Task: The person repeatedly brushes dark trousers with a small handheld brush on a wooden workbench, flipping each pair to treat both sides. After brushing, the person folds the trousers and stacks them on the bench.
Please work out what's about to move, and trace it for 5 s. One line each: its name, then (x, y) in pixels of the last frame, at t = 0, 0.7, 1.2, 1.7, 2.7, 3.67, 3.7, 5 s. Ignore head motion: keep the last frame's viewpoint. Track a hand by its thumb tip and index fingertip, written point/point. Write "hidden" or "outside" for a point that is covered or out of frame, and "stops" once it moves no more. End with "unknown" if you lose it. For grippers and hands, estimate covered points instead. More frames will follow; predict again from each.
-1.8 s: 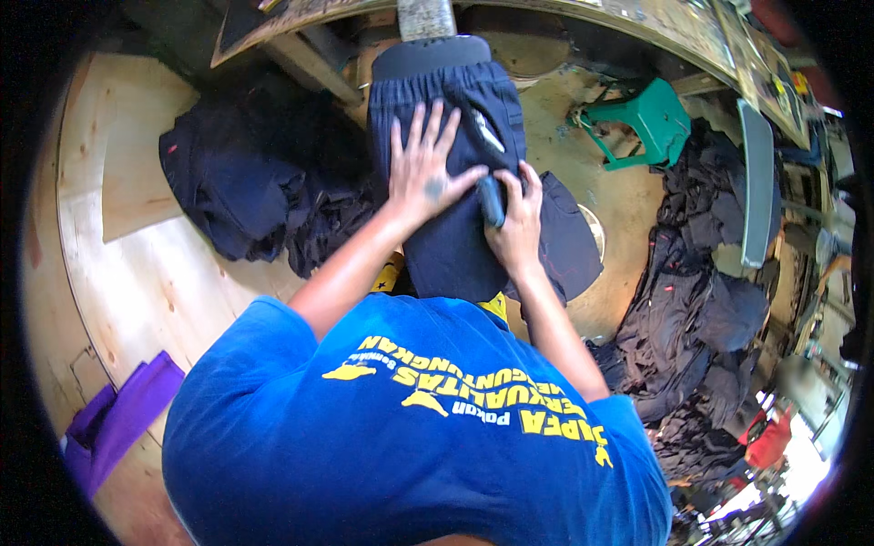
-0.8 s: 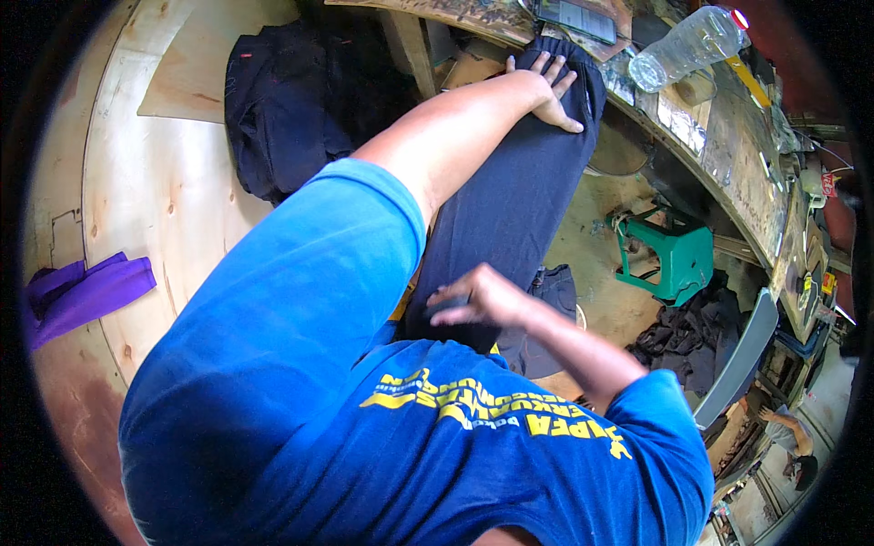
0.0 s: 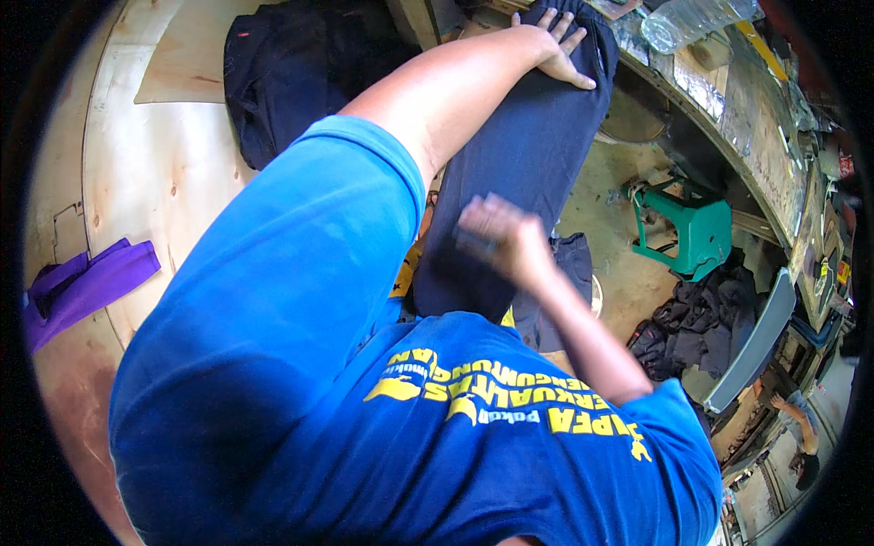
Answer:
small handheld brush: (477, 242) (475, 271) (474, 273) (492, 315) (515, 359) (539, 285) (542, 289) (624, 228)
dark trousers: (512, 164) (506, 156) (497, 158) (491, 144) (431, 288) (287, 79) stops
dark trousers: (563, 287) (563, 287) (563, 287) (563, 287) (563, 287) (553, 305) (553, 307) (465, 264)
left hand: (590, 88)/(568, 37) (581, 85)/(569, 29) (573, 87)/(568, 31) (580, 79)/(567, 24) (337, 232)/(346, 221) (351, 299)/(357, 277) (367, 302)/(376, 282) (434, 219)/(443, 205)
right hand: (481, 241)/(468, 216) (471, 271)/(467, 253) (473, 276)/(475, 257) (483, 318)/(491, 302) (507, 370)/(526, 354) (530, 299)/(550, 284) (530, 302)/(550, 286) (559, 220)/(605, 212)

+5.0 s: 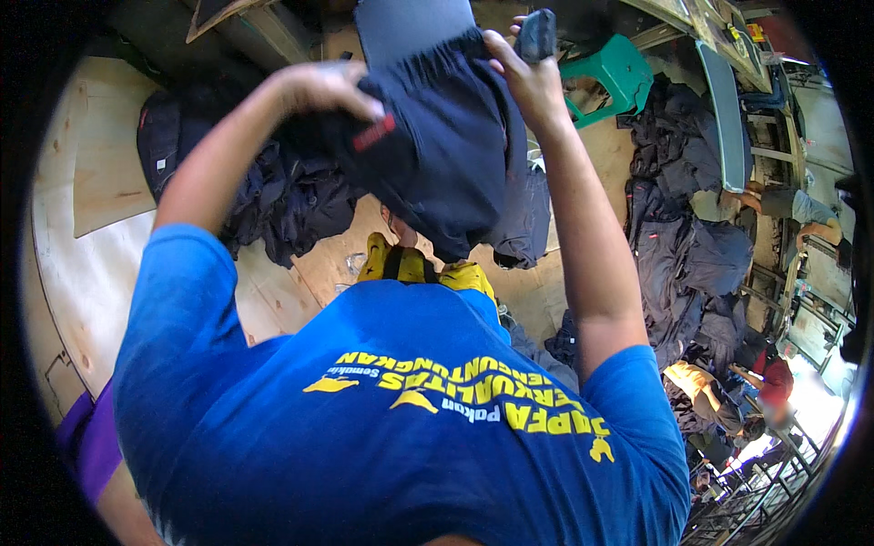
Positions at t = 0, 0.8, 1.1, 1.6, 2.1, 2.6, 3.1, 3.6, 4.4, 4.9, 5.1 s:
small handheld brush: (537, 35) (427, 110) (381, 54) (412, 115) (417, 97) (418, 77) (437, 111) (442, 95) (502, 206) (542, 280) (565, 182)
dark trousers: (437, 143) (423, 79) (438, 95) (422, 63) (421, 56) (422, 56) (422, 61) (423, 65) (422, 77) (454, 175) (452, 140)
left hand: (387, 116)/(388, 116) (413, 11)/outside outside outside outside outside outside outside outside/(338, 2) (433, 180)/(417, 138) (475, 109)/(461, 64)
right hand: (485, 59)/(516, 40) (419, 118)/(429, 80) (376, 63)/(362, 45) (408, 118)/(394, 111) (421, 112)/(410, 106) (415, 88)/(416, 80) (426, 113)/(429, 107) (431, 107)/(431, 101) (487, 199)/(507, 175) (537, 277)/(547, 265) (553, 180)/(562, 173)

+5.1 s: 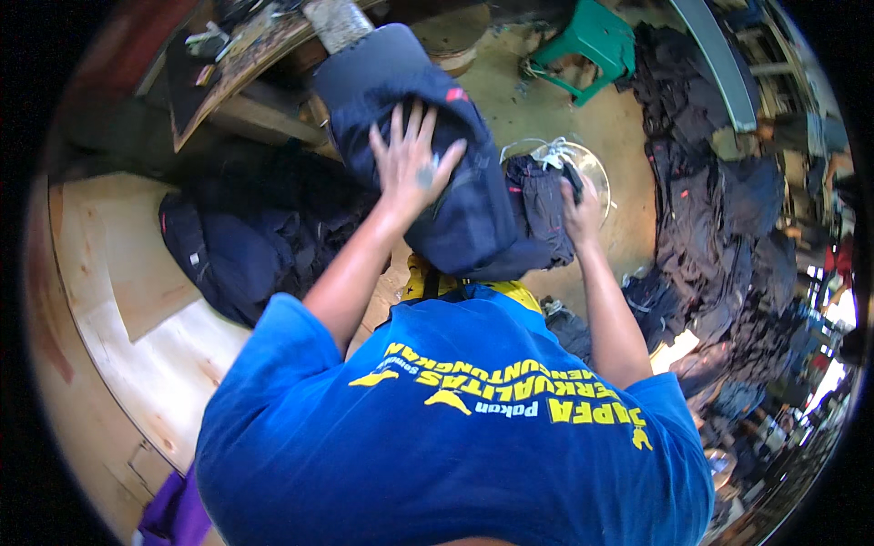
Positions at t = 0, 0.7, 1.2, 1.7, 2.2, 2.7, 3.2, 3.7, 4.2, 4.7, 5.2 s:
small handheld brush: (572, 182) (367, 130) (387, 179) (425, 227) (435, 240) (436, 223) (420, 179) (413, 105) (534, 189) (594, 271) (595, 182)
dark trousers: (444, 184) (420, 128) (412, 115) (424, 127) (420, 139) (421, 140) (410, 127) (427, 160) (413, 144) (456, 175) (431, 146)
left hand: (459, 142)/(430, 102) (389, 48)/(386, 25) (392, 22)/(387, 20) (391, 22)/(386, 16) (352, 47)/(340, 33) (405, 38)/(370, 19) (405, 39)/(362, 17) (417, 33)/(354, 12) (378, 57)/(355, 29) (420, 226)/(384, 187) (398, 75)/(389, 43)
right hand: (558, 184)/(568, 173) (364, 140)/(353, 121) (379, 189)/(380, 176) (423, 230)/(408, 220) (437, 249)/(415, 241) (435, 232)/(416, 225) (426, 190)/(412, 180) (421, 146)/(410, 131) (514, 197)/(502, 177) (585, 284)/(593, 272) (588, 184)/(597, 172)

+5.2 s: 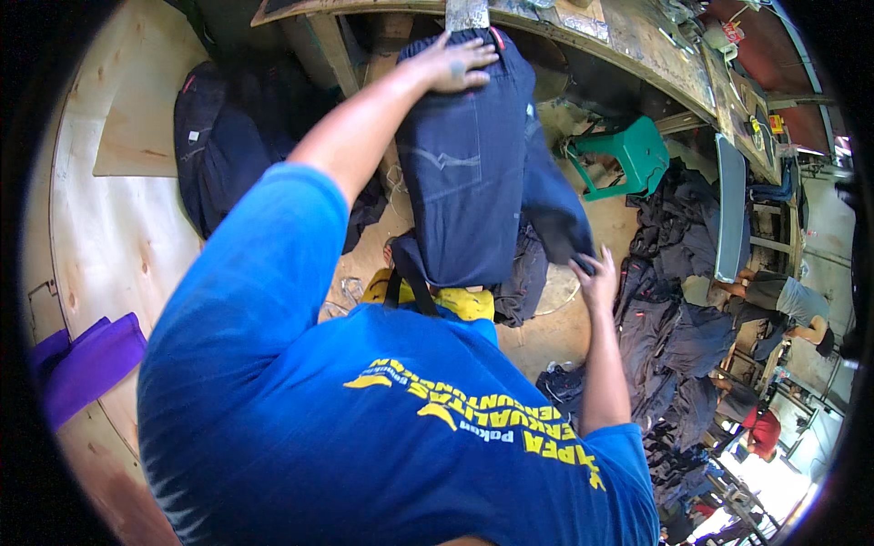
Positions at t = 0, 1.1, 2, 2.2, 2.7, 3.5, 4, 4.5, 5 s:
small handheld brush: (583, 265) (438, 205) (459, 243) (451, 103) (470, 144) (499, 73) (494, 99) (445, 211) (487, 329)
dark trousers: (471, 164) (470, 138) (463, 141) (460, 152) (458, 148) (459, 145) (456, 128) (471, 153) (473, 179)
left hand: (487, 91)/(496, 62) (495, 62)/(495, 29) (483, 55)/(483, 26) (463, 51)/(462, 22) (500, 45)/(456, 6) (494, 46)/(452, 9) (491, 52)/(453, 10) (492, 40)/(457, 9) (474, 104)/(461, 66)
right hand: (577, 264)/(588, 258) (432, 207)/(419, 190) (457, 248)/(449, 232) (444, 154)/(441, 135) (460, 159)/(456, 142) (481, 102)/(481, 89) (479, 96)/(478, 84) (446, 214)/(445, 197) (481, 322)/(479, 321)

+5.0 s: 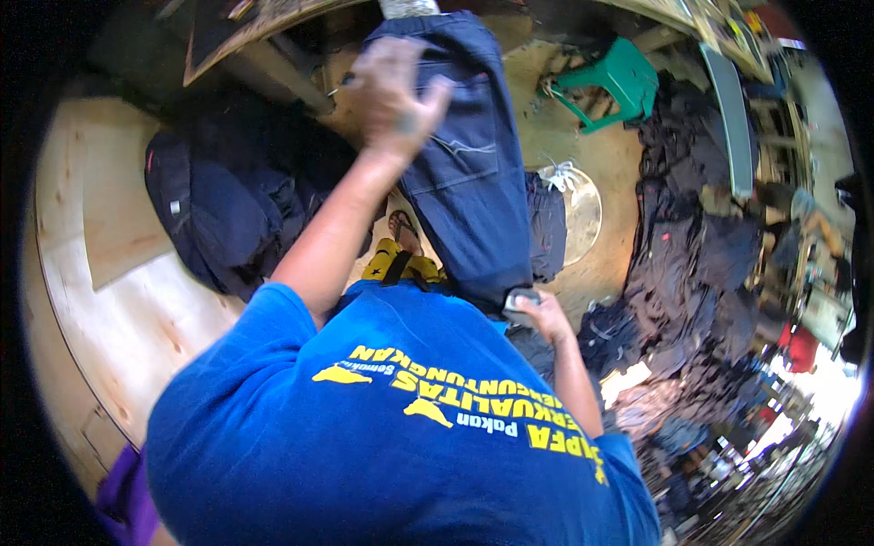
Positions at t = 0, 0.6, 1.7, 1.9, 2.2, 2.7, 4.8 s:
small handheld brush: (520, 303) (533, 300) (520, 191) (533, 201) (505, 68) (403, 67) (480, 252)
dark trousers: (464, 164) (453, 170) (452, 144) (453, 160) (447, 138) (446, 139) (427, 141)
left hand: (441, 87)/(413, 53) (344, 73)/(363, 63) (429, 9)/(429, 6) (462, 137)/(432, 90) (460, 51)/(415, 5) (456, 33)/outside (445, 32)/outside
right hand: (513, 299)/(511, 296) (520, 300)/(525, 300) (516, 190)/(534, 167) (516, 191)/(529, 174) (491, 64)/(489, 70) (392, 92)/(383, 76) (477, 237)/(468, 223)

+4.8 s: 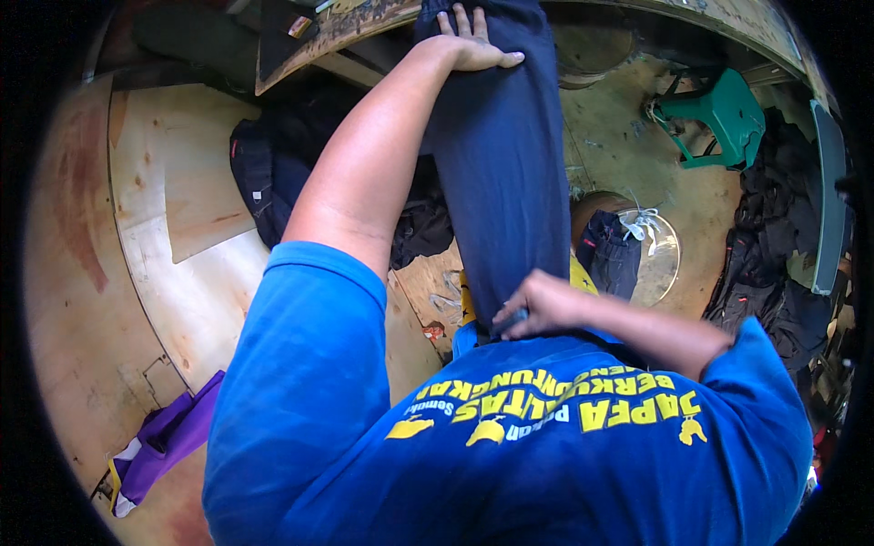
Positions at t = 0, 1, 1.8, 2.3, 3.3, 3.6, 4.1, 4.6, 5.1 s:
small handheld brush: (509, 322) (546, 306) (627, 387) (574, 329) (612, 302) (651, 359) (664, 389) (631, 394) (605, 323)
dark trousers: (503, 171) (508, 165) (577, 327) (412, 288) (331, 227) stops
dark trousers with white ties: (610, 255) (610, 255) (610, 255) (610, 255) (602, 285) (615, 345) (625, 361) (603, 368) (547, 349)
left hand: (520, 61)/(469, 16) (498, 58)/(469, 22) (492, 348)/(484, 330) (312, 305)/(310, 297) (538, 321)/(549, 295) (601, 335)/(626, 334) (585, 354)/(586, 343) (555, 357)/(565, 350) (507, 372)/(528, 335)
right hand: (510, 307)/(506, 291) (540, 321)/(541, 303) (627, 397)/(643, 383) (577, 336)/(575, 312) (606, 305)/(621, 288) (625, 350)/(634, 338) (651, 366)/(667, 360) (612, 377)/(637, 377) (588, 328)/(615, 312)

